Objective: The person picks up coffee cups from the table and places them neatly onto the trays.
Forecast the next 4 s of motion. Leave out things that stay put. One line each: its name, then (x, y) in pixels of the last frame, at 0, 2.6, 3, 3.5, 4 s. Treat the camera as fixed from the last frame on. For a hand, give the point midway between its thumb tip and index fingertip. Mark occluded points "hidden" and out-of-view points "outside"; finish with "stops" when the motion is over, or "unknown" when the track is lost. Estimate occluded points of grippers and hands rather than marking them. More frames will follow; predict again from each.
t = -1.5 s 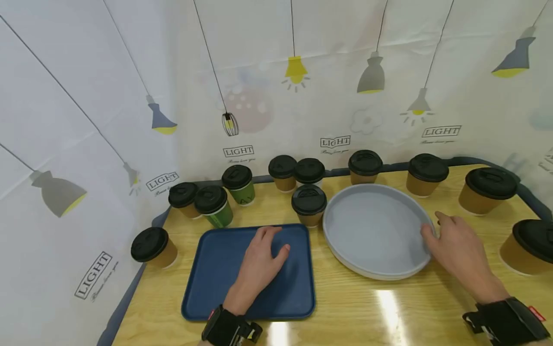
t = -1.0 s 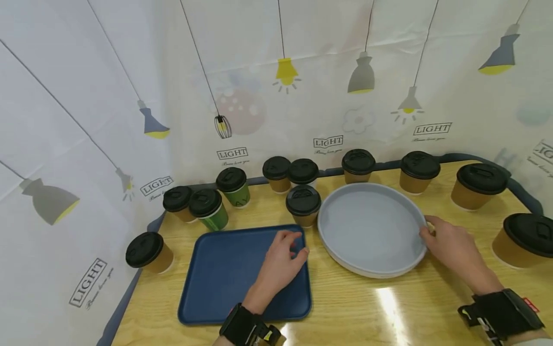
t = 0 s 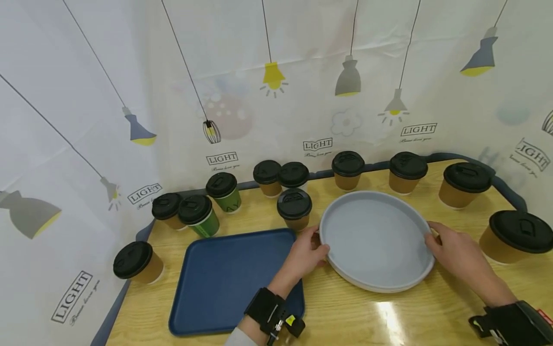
brown coffee cup with black lid: (514, 236) hidden (466, 214) (422, 223) (413, 225)

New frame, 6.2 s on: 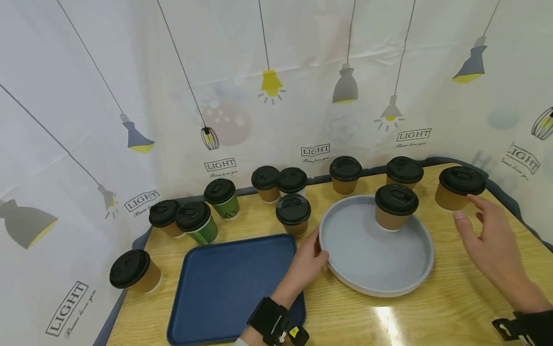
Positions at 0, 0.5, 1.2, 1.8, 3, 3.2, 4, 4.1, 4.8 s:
brown coffee cup with black lid: (395, 207) (379, 201) stops
brown coffee cup with black lid: (459, 187) (459, 187) (456, 187) (453, 186) (450, 201) (440, 208) (414, 224) stops
right hand: (456, 202) (460, 192) (455, 176) (450, 178) (442, 191) (433, 198) (406, 215) stops

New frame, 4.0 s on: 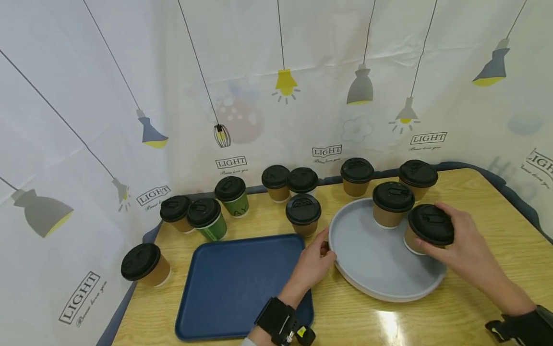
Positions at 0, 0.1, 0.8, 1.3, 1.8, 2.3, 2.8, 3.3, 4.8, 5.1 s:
brown coffee cup with black lid: (392, 204) (392, 204) (392, 204) (385, 202) (361, 206) (354, 210) stops
brown coffee cup with black lid: (429, 229) (427, 229) (426, 230) (425, 225) (404, 208) (392, 204) stops
brown coffee cup with black lid: (417, 178) (417, 178) (417, 178) (417, 178) (417, 178) (417, 178) (417, 176) (413, 176) (455, 197) (445, 212)
right hand: (419, 219) (418, 219) (417, 219) (441, 210) (453, 201) (440, 180) (415, 171) (407, 168) (446, 188) (437, 203)

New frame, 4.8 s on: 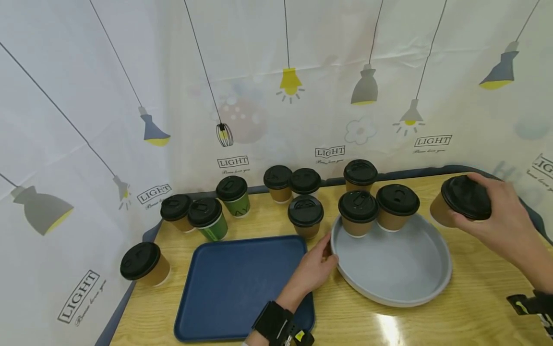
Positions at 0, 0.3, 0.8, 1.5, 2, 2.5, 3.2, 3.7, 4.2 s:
brown coffee cup with black lid: (358, 213) (358, 213) (358, 213) (358, 213) (356, 215) (351, 232) (357, 248) (369, 260) (374, 264)
brown coffee cup with black lid: (397, 207) (397, 207) (397, 207) (397, 207) (394, 206) (372, 205) (356, 210) (351, 222) (350, 226)
brown coffee cup with black lid: (461, 201) (451, 216) (434, 232) (430, 235) (432, 233) (415, 216) (395, 208) (381, 206) (376, 206)
left hand: (331, 238) (331, 238) (332, 238) (332, 238) (332, 239) (327, 242) (325, 242) (324, 251) (324, 244)
right hand: (451, 192) (442, 207) (423, 224) (420, 227) (445, 223) (445, 238) (443, 241) stops

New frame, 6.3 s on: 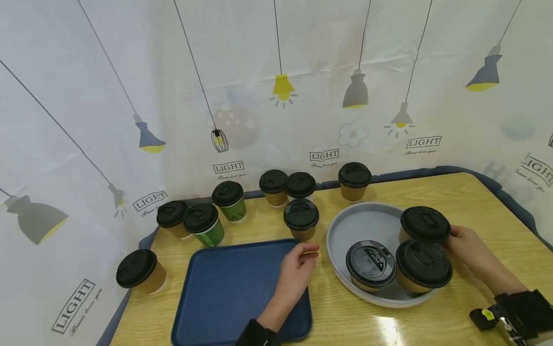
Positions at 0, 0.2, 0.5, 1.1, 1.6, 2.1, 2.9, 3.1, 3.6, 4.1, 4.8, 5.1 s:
brown coffee cup with black lid: hidden (378, 270) (379, 270) (393, 273) (401, 274) stops
brown coffee cup with black lid: hidden (427, 263) (428, 262) (431, 252) (432, 245) stops
brown coffee cup with black lid: hidden (419, 222) (418, 221) (409, 216) (403, 214) stops
brown coffee cup with black lid: (302, 219) (302, 219) (302, 219) (302, 219) (302, 219) (300, 218) (304, 215) (317, 210) (345, 208) (354, 210) (360, 212) (362, 212)
left hand: (315, 247) (309, 245) (300, 239) (286, 230) (291, 223) (297, 211) (303, 209) (314, 205) (339, 199) (348, 202) (353, 204) (342, 202)

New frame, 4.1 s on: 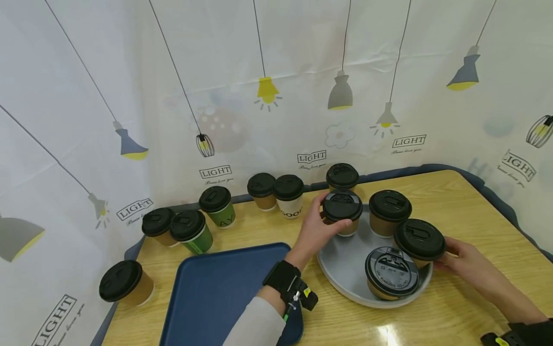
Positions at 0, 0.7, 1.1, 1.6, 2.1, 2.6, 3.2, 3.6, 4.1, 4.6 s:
brown coffee cup with black lid: (391, 274) (391, 274) (391, 274) (386, 275) (381, 275) stops
brown coffee cup with black lid: (419, 242) (419, 242) (419, 242) (419, 248) (419, 253) stops
brown coffee cup with black lid: (389, 212) (389, 212) (389, 212) (394, 215) (399, 217) stops
brown coffee cup with black lid: (342, 211) (348, 213) (350, 213) (352, 212) stops
brown coffee cup with black lid: (342, 177) (342, 177) (342, 177) (342, 177) (342, 177) (342, 177) (345, 176) (337, 171) (325, 173) (313, 207)
left hand: (336, 203) (341, 205) (330, 203) (315, 206) (320, 196) (328, 178) (341, 175) (334, 169) (325, 174) (313, 206)

